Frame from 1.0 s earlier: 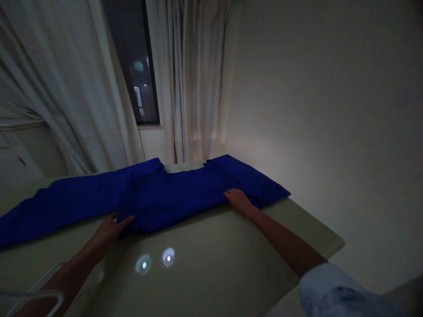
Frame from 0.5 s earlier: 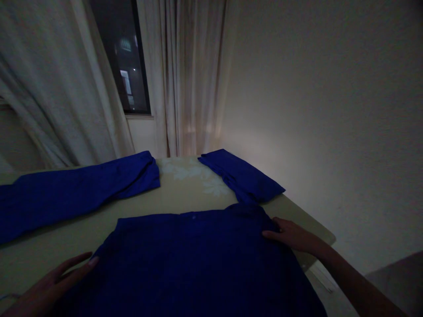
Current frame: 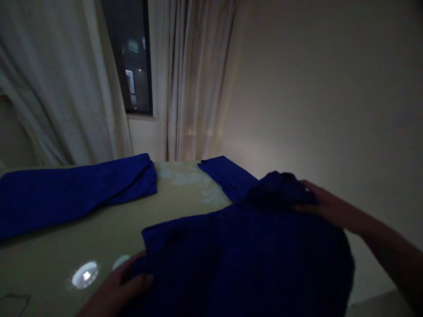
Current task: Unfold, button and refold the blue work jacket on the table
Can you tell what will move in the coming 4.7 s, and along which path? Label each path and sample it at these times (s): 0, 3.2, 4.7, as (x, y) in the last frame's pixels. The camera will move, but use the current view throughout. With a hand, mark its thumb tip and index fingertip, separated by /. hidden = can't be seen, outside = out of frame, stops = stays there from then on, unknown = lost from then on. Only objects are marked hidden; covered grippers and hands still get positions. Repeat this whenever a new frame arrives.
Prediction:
blue work jacket with green stripes: (245, 255) (160, 248) (157, 238)
left hand: (168, 273)/(170, 259) (151, 293)/(157, 253) (151, 294)/(157, 253)
right hand: (290, 201)/(285, 185) (158, 150)/(156, 147) (176, 150)/(174, 143)

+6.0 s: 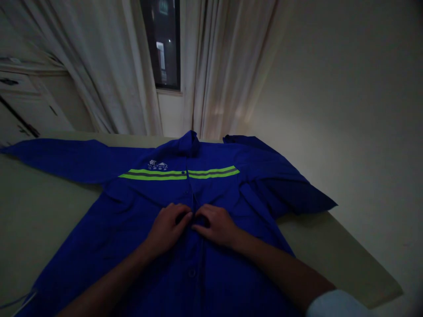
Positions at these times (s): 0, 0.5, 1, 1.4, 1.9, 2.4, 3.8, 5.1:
blue work jacket with green stripes: (188, 225) (185, 227) (186, 234) (183, 239) (186, 233) (186, 229) (187, 232) (193, 206)
left hand: (191, 215)/(192, 219) (187, 211)/(190, 219) (194, 214)/(197, 216) (189, 228)/(182, 239) (198, 241)/(187, 257) (199, 239)/(191, 258) (192, 237)/(197, 218) (184, 173)/(177, 171)
right hand: (193, 229)/(195, 222) (194, 221)/(192, 223) (196, 218)/(199, 221) (187, 274)/(190, 255) (196, 273)/(198, 271) (198, 266)/(198, 270) (204, 234)/(203, 227) (205, 242)/(200, 208)

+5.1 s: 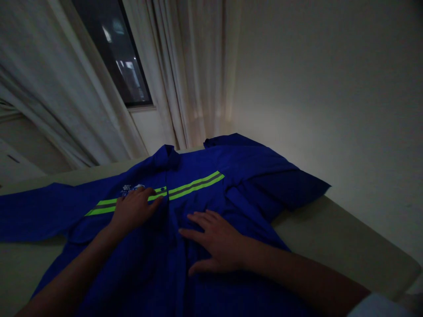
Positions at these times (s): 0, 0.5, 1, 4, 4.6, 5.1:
blue work jacket with green stripes: (175, 233) (177, 213) (172, 226) (177, 236) (174, 237) (180, 231)
left hand: (161, 195)/(155, 194) (174, 153)/(159, 148) (169, 176)/(167, 172) (166, 191)/(173, 186) (196, 199)/(200, 198) (156, 204)/(167, 180)
right hand: (191, 281)/(182, 235) (191, 264)/(177, 244) (187, 288)/(175, 242) (199, 188)/(209, 163) (195, 192)/(201, 169) (228, 160)/(232, 157)

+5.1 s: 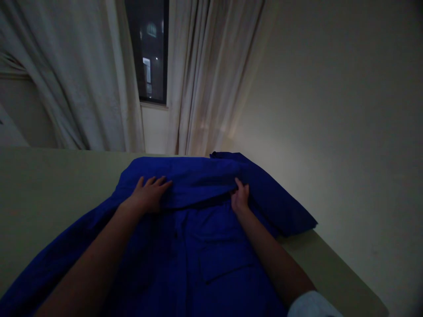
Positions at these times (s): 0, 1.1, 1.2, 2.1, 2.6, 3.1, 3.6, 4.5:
blue work jacket with green stripes: (178, 238) (163, 298) (164, 299) (165, 256) (165, 252) (165, 255) (165, 257) (167, 258)
left hand: (159, 205)/(174, 182) (145, 296)/(162, 261) outside/(171, 292) (170, 253)/(176, 255) (171, 259)/(185, 244) (167, 254)/(176, 249) (167, 254)/(175, 249) (176, 253)/(175, 251)
right hand: (236, 177)/(238, 175) (200, 275)/(186, 247) (204, 275)/(192, 249) (182, 252)/(182, 251) (184, 253)/(182, 257) (180, 255)/(177, 254) (179, 254)/(177, 250) (180, 249)/(180, 252)

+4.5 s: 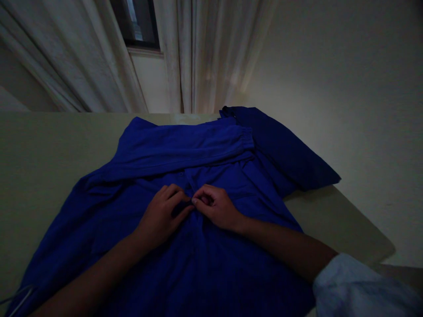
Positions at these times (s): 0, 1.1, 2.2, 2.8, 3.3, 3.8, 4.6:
left hand: (190, 205)/(189, 203) (191, 256)/(184, 247) (186, 250)/(200, 247) (189, 247)/(196, 246) (193, 249)/(187, 262) (189, 246)/(192, 255) (184, 257)/(191, 256)
right hand: (193, 202)/(194, 204) (208, 248)/(201, 236) (203, 252)/(203, 248) (210, 256)/(207, 247) (205, 254)/(203, 250) (203, 254)/(203, 246) (202, 249)/(200, 246)

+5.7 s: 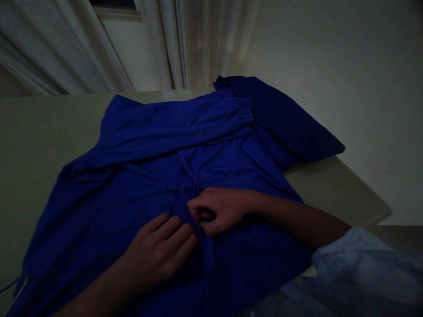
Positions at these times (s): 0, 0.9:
right hand: (204, 230)/(200, 226) (197, 226)/(196, 224)

